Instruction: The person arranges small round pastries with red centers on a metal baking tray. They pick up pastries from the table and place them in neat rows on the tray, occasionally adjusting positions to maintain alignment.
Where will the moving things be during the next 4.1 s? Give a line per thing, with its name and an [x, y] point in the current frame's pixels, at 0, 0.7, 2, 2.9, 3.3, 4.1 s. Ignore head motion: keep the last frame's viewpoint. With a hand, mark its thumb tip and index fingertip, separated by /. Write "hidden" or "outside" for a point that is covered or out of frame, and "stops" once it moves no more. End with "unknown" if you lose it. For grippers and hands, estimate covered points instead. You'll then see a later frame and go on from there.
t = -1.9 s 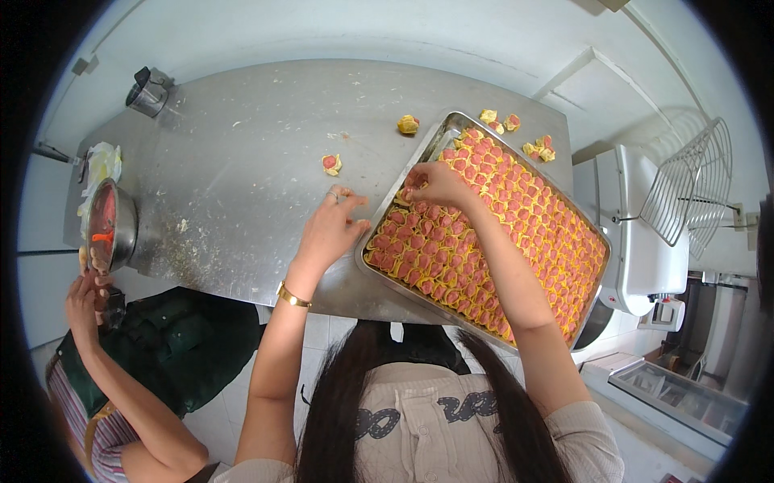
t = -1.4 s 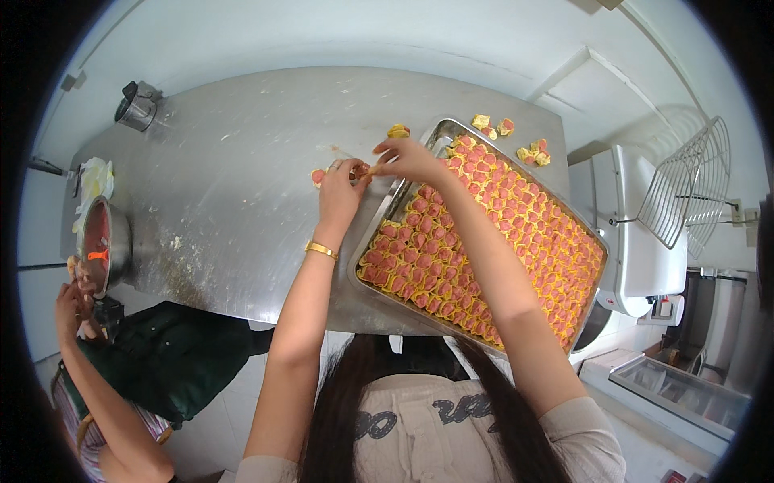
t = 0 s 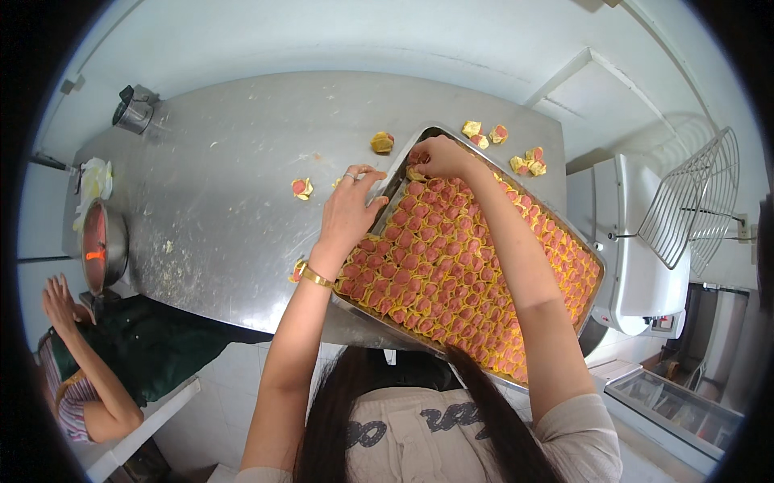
yellow pastry with red center: hidden hidden hidden hidden [407, 189] [339, 159]
yellow pastry with red center: hidden hidden [394, 138] [412, 117] stops
yellow pastry with red center: [417, 169] [492, 117] [498, 130] stops
left hand: [383, 200]/[381, 177] [389, 191]/[396, 174] [377, 152]/[381, 134] [390, 200]/[396, 197] [391, 189]/[394, 182] [373, 217]/[376, 211]
right hand: [415, 173]/[411, 162] [500, 116]/[497, 107] [397, 156]/[387, 133] [429, 176]/[416, 162] [416, 200]/[403, 177] [360, 151]/[350, 132]

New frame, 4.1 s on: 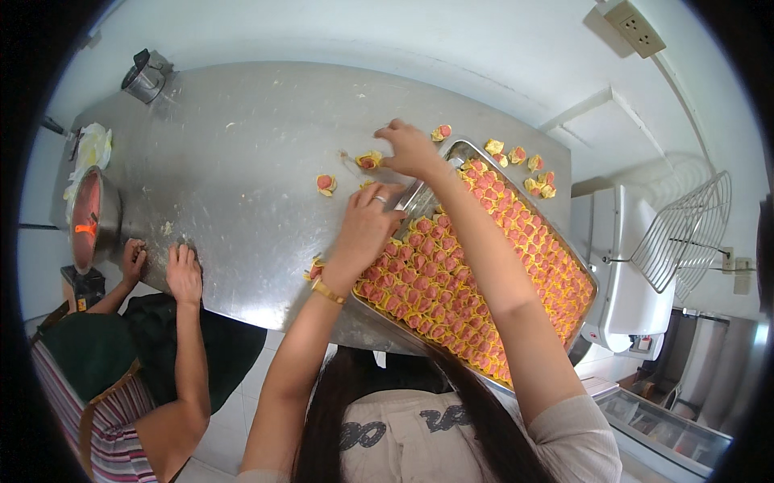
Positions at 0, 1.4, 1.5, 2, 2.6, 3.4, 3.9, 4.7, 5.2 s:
yellow pastry with red center: hidden hidden hidden [419, 227] [388, 167] stops
left hand: [396, 225]/[399, 220] [400, 217]/[405, 211] [398, 213]/[404, 208] [389, 220]/[394, 208] [350, 253]/[352, 242] [358, 290]/[353, 288] [352, 292]/[351, 285] [349, 298]/[349, 284] [348, 298]/[349, 283]
right hand: [385, 158]/[378, 137] [431, 171]/[432, 160] [434, 216]/[427, 209] [423, 219]/[423, 212] [412, 156]/[407, 152] [408, 238]/[396, 232] [406, 246]/[398, 243] [398, 247]/[397, 244] [400, 247]/[394, 245]

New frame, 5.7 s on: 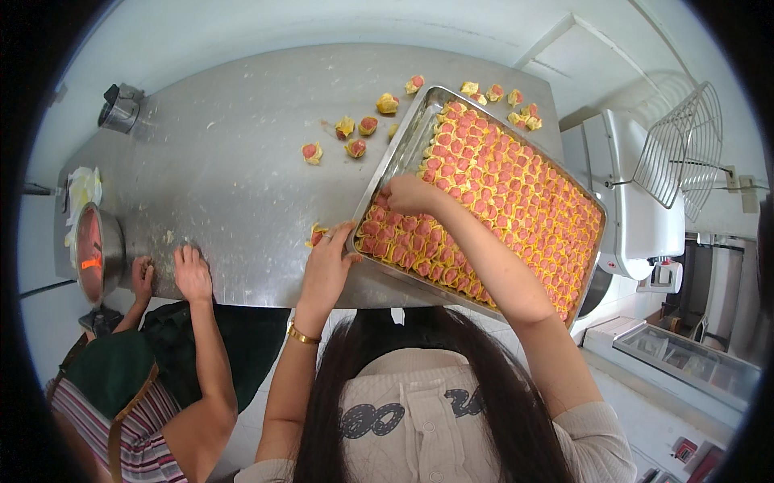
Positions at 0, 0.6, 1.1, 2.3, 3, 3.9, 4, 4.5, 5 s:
yellow pastry with red center: [368, 126] [363, 128] [407, 183] [407, 192] hidden hidden hidden hidden hidden
yellow pastry with red center: [356, 149] [356, 149] [356, 149] [356, 149] [352, 148] [399, 171] [398, 172] [391, 186] [390, 186]
left hand: [357, 257]/[354, 225] [336, 241]/[326, 212] [321, 236]/[311, 212] [330, 240]/[323, 220] [321, 211]/[315, 188] [394, 186]/[383, 179] [394, 186]/[383, 179] [344, 187]/[339, 187] [321, 226]/[322, 225]
right hand: [391, 202]/[388, 201] [366, 129]/[360, 123] [412, 183]/[397, 178] [421, 187]/[398, 187] [354, 146]/[346, 142] [401, 173]/[397, 169] [400, 175]/[395, 171] [403, 183]/[387, 179] [404, 187]/[391, 183]

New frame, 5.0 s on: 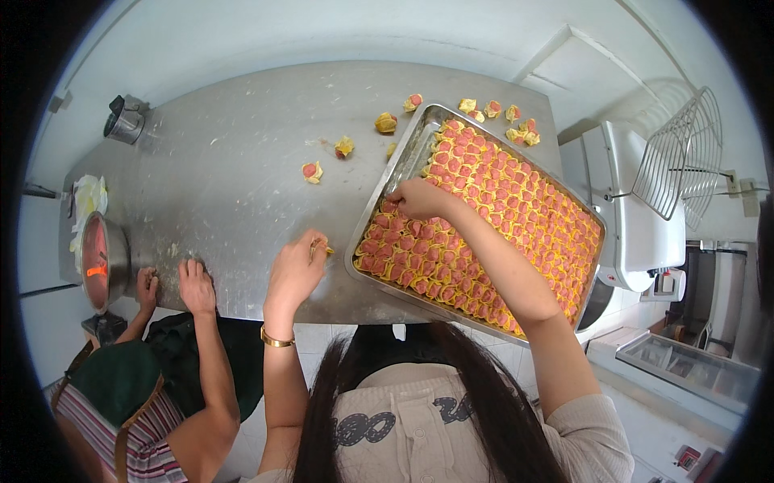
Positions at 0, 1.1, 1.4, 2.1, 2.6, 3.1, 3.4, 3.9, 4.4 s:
yellow pastry with red center: [386, 123] [380, 127] [389, 117] [406, 187] [415, 171] [407, 189] [410, 191] hidden hidden
left hand: [321, 245]/[322, 243] [314, 256]/[312, 251] [327, 251]/[325, 247] [392, 191]/[399, 176] [381, 178]/[385, 173] [332, 212]/[335, 204] [337, 221]/[338, 210] [338, 232]/[336, 219] [326, 244]/[324, 231]
right hand: [403, 205]/[391, 201] [388, 130]/[377, 120] [393, 119]/[384, 108] [400, 174]/[404, 180] [423, 182]/[403, 161] [419, 192]/[399, 187] [418, 194]/[398, 191] [429, 198]/[401, 198] [416, 195]/[399, 199]

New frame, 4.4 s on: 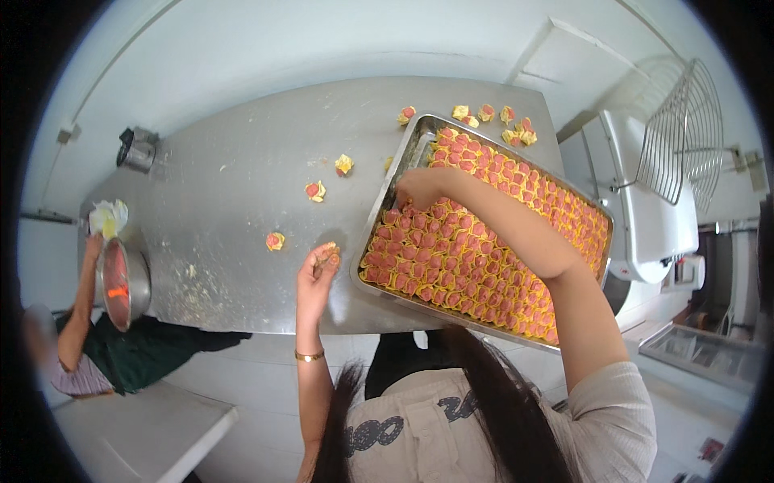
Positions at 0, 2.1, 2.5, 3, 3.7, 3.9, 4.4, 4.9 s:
yellow pastry with red center: [343, 164] [379, 156] [406, 176] [403, 178] [399, 198] [399, 200] hidden hidden
left hand: [333, 258]/[331, 246] [346, 262]/[342, 248] [396, 207]/[396, 203] [401, 206]/[400, 212] [351, 230]/[357, 218] [337, 252]/[340, 243] [319, 278]/[324, 265] [396, 195]/[407, 188]
right hand: [418, 206]/[402, 210] [381, 162]/[370, 152] [412, 183]/[400, 171] [408, 190]/[399, 185] [411, 199]/[393, 196] [412, 197]/[394, 197] [404, 194]/[389, 194] [514, 212]/[509, 197]

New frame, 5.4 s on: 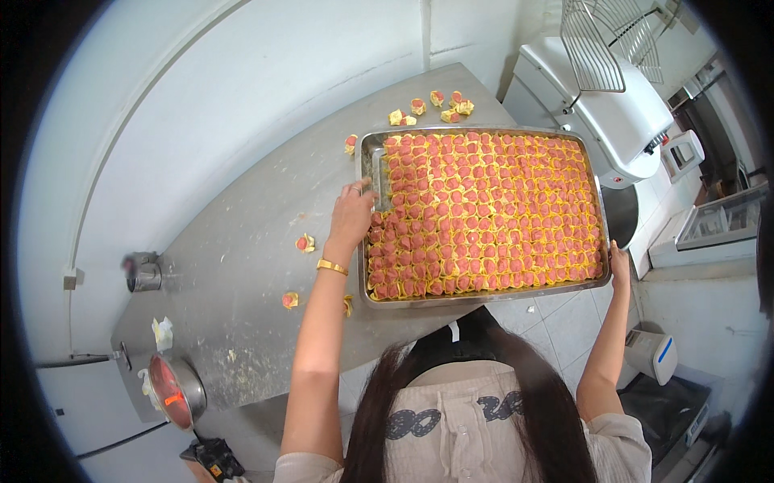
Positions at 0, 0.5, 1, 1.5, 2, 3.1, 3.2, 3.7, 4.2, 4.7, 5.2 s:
metal baking tray of pastries: [486, 214] [485, 217] [470, 215] [457, 218] stops
left hand: [369, 204]/[375, 193] [364, 199]/[370, 191] [376, 210]/[384, 207] [371, 202]/[375, 204] [370, 201]/[373, 202] [372, 203]/[374, 202] [370, 204]/[375, 203] [347, 251]/[349, 245] [365, 246]/[368, 240] [364, 245]/[370, 242] [353, 210]/[349, 188]
right hand: [611, 242]/[608, 247] [609, 262]/[605, 266] [525, 207]/[520, 193] [415, 199]/[400, 192] [405, 201]/[394, 201] [399, 201]/[397, 199] [397, 201]/[395, 202] [385, 218]/[381, 223] [385, 218]/[386, 222] [384, 214]/[379, 215] [357, 163]/[347, 153]

